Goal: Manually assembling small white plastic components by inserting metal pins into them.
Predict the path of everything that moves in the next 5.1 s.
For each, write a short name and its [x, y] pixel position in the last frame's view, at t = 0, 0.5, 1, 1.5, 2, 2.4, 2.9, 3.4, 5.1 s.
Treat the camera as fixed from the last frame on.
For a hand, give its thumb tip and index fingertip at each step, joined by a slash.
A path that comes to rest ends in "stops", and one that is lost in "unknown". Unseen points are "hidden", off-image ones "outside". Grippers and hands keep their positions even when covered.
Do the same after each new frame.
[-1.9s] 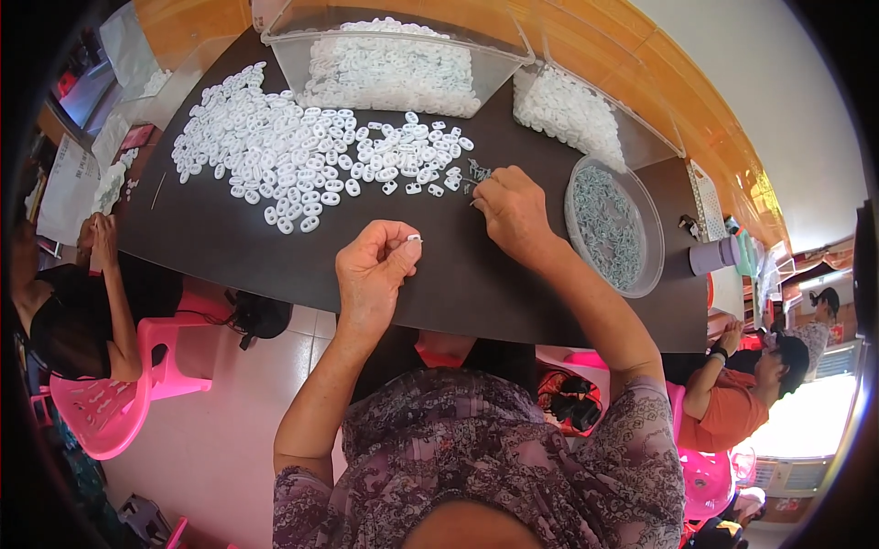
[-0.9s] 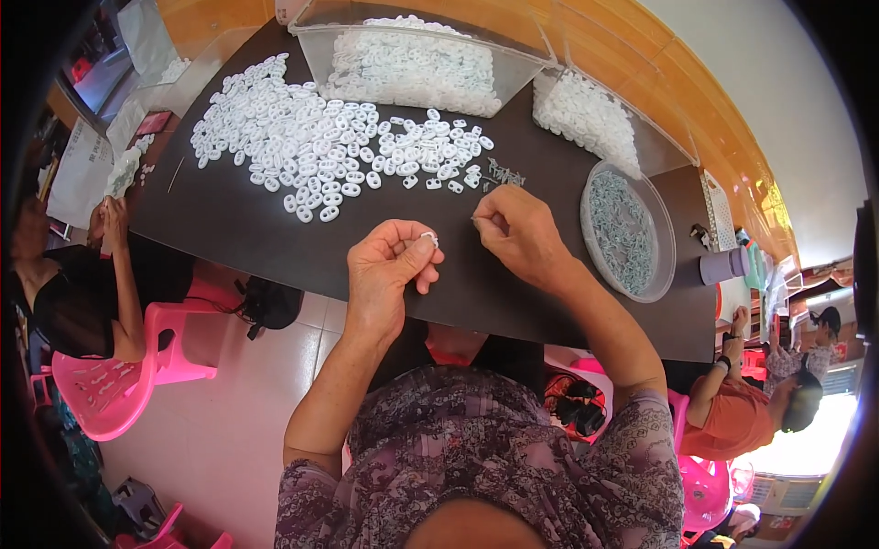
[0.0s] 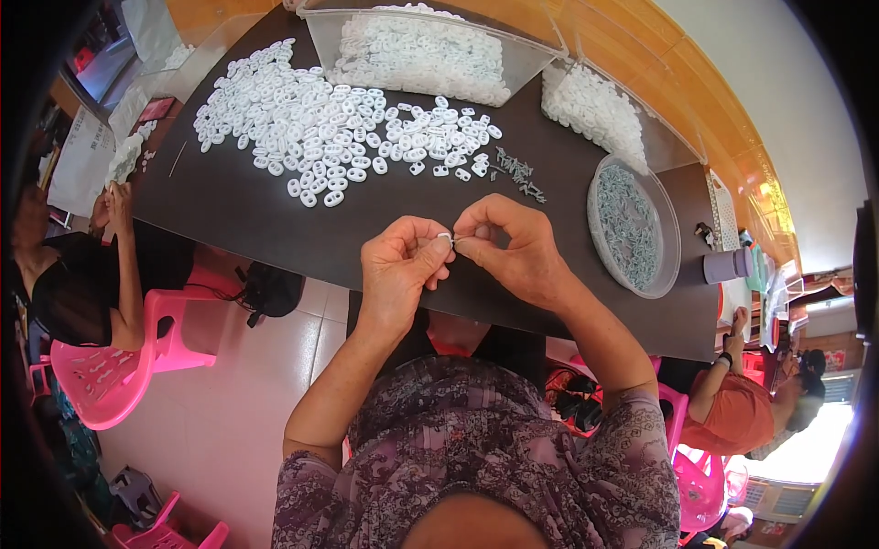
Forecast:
small white plastic insert: [445, 237] [441, 241] [433, 231] [430, 227] [428, 228] [438, 234] [445, 246] [442, 250] [450, 251]
white oval two-hole shell: [494, 132] [494, 132] [494, 132] [491, 130] [487, 182] [469, 237] [472, 235] [463, 237] [449, 243]
left hand: [446, 238]/[448, 237] [444, 241]/[445, 241] [435, 233]/[437, 233] [430, 228]/[432, 227] [426, 228]/[429, 228] [435, 235]/[439, 229] [444, 250]/[445, 233] [443, 254]/[443, 237] [443, 249]/[441, 224]
right hand: [464, 244]/[465, 233] [454, 247]/[457, 237] [463, 222]/[464, 215] [498, 131]/[503, 125] [496, 187]/[491, 174] [475, 235]/[466, 226] [479, 235]/[468, 221] [474, 236]/[465, 224] [466, 247]/[454, 235]

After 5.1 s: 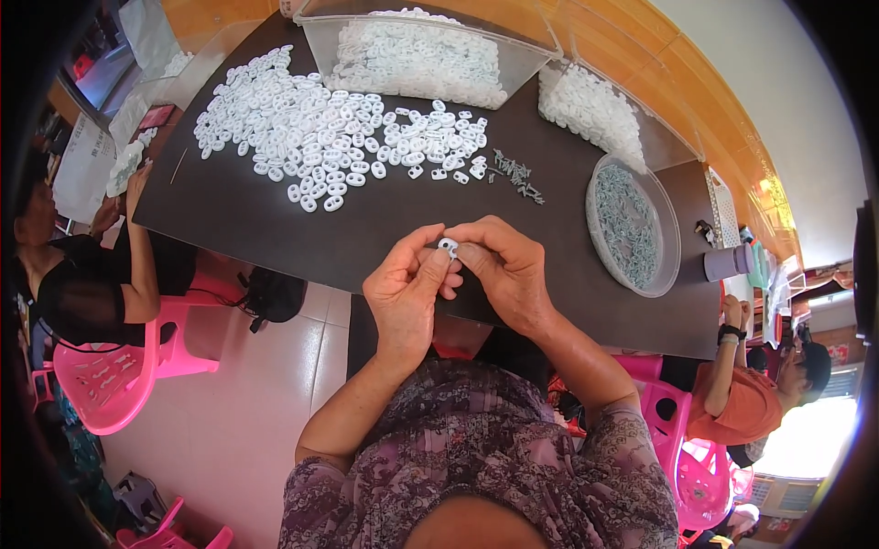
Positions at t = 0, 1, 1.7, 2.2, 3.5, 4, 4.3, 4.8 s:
small white plastic insert: [449, 254] [453, 259] [446, 269] [454, 278] hidden hidden hidden hidden
white oval two-hole shell: [448, 246] [455, 251] [443, 258] [455, 271] hidden hidden hidden hidden
left hand: [442, 252]/[440, 227] [443, 254]/[446, 231] [425, 261]/[434, 244] [437, 275]/[446, 259] [431, 190]/[432, 187] [434, 203]/[434, 200] [433, 207]/[431, 201] [443, 227]/[440, 215]
right hand: [465, 249]/[453, 237] [459, 266]/[462, 236] [442, 276]/[451, 241] [448, 284]/[464, 256] [632, 74]/[634, 70] [623, 82]/[624, 76] [516, 169]/[514, 161] [502, 174]/[505, 175]

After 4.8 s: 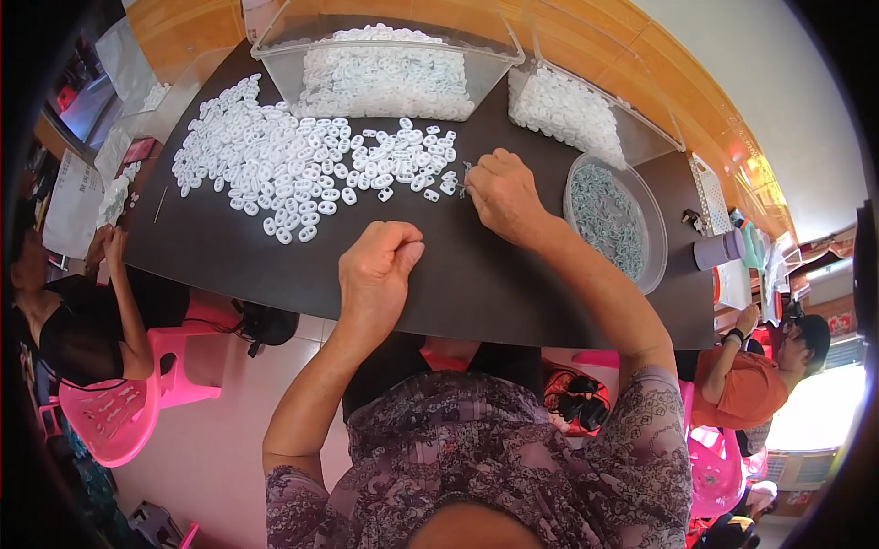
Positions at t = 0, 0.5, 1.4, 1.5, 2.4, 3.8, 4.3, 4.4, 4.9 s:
small white plastic insert: hidden [416, 243] [407, 261] [405, 261] [398, 260] [403, 269] stops
left hand: [417, 247]/[413, 235] [417, 242]/[416, 236] [408, 262]/[401, 247] [407, 263]/[400, 251] [401, 264]/[404, 255] [406, 271]/[408, 267] [400, 267]/[402, 256] [400, 267]/[403, 258] [400, 270]/[404, 264]
right hand: [476, 186]/[478, 186] [479, 189]/[479, 183] [429, 261]/[424, 251] [428, 263]/[422, 253] [428, 268]/[424, 251] [420, 270]/[419, 255] [418, 269]/[417, 256] [421, 267]/[418, 257] [425, 262]/[423, 257]

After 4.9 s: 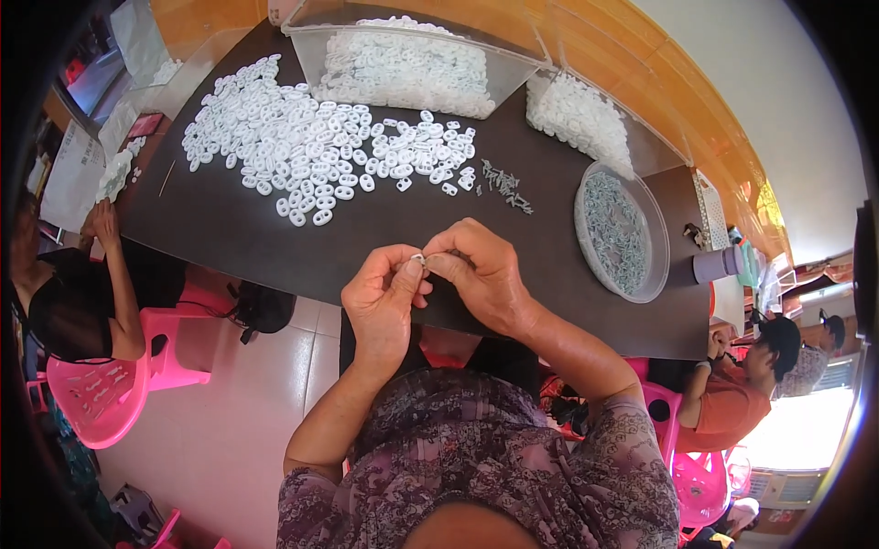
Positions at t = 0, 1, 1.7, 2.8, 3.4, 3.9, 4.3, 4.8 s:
white oval two-hole shell: hidden hidden [440, 244] [440, 249] [435, 253] [431, 253] [426, 255] [428, 261]
right hand: [440, 254]/[439, 249] [445, 176]/[447, 170] [450, 247]/[442, 234] [451, 250]/[443, 235] [445, 251]/[437, 241] [444, 256]/[436, 242] [436, 273]/[427, 247] [438, 277]/[434, 249]

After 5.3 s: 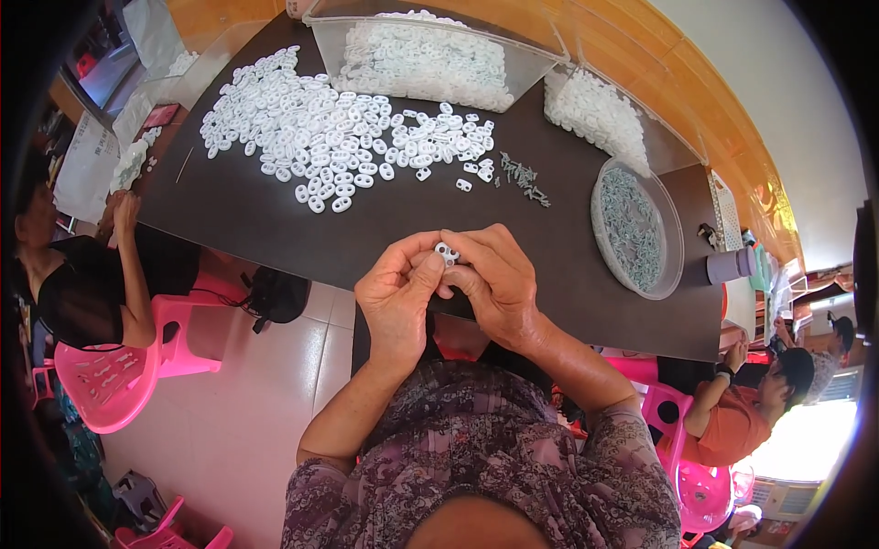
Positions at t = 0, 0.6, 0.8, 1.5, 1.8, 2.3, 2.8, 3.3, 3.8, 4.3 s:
small white plastic insert: [449, 261] [457, 267] [458, 270] [452, 279] [447, 282] hidden hidden hidden hidden hidden
white oval two-hole shell: [446, 253] [458, 257] [458, 260] [452, 269] [448, 272] [451, 274] [454, 264] [461, 283] [452, 276] [545, 190]
left hand: [437, 255]/[441, 238] [446, 260]/[449, 239] [444, 264]/[449, 248] [435, 273]/[440, 260] [429, 274]/[435, 263] [431, 279]/[436, 269] [435, 267]/[442, 264] [444, 287]/[447, 274] [437, 277]/[444, 276] [444, 231]/[446, 212]
right hand: [455, 269]/[453, 237] [463, 269]/[466, 243] [462, 271]/[465, 246] [446, 285]/[458, 256] [443, 286]/[456, 258] [446, 278]/[457, 259] [456, 269]/[463, 253] [458, 289]/[467, 269] [448, 279]/[459, 267] [555, 196]/[558, 187]

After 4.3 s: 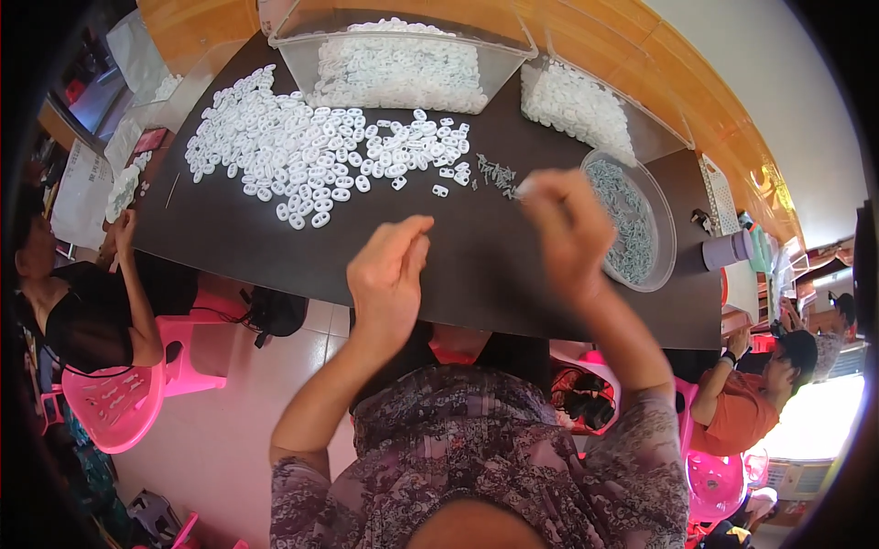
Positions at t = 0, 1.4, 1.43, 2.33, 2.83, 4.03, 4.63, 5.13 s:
small white plastic insert: [439, 191] hidden hidden [422, 241] hidden [452, 176] hidden hidden
left hand: [423, 238]/[424, 218] [415, 228]/[420, 220] [418, 230]/[421, 223] [422, 248]/[416, 242] [422, 248]/[415, 242] [440, 184]/[440, 186] [441, 189]/[433, 185] [430, 188]/[431, 191]
right hand: [535, 194]/[536, 185] [491, 179]/[487, 174] [490, 181]/[485, 176] [486, 188]/[485, 181] [482, 186]/[487, 186] [459, 189]/[461, 174] [473, 187]/[471, 173] [475, 185]/[470, 172]

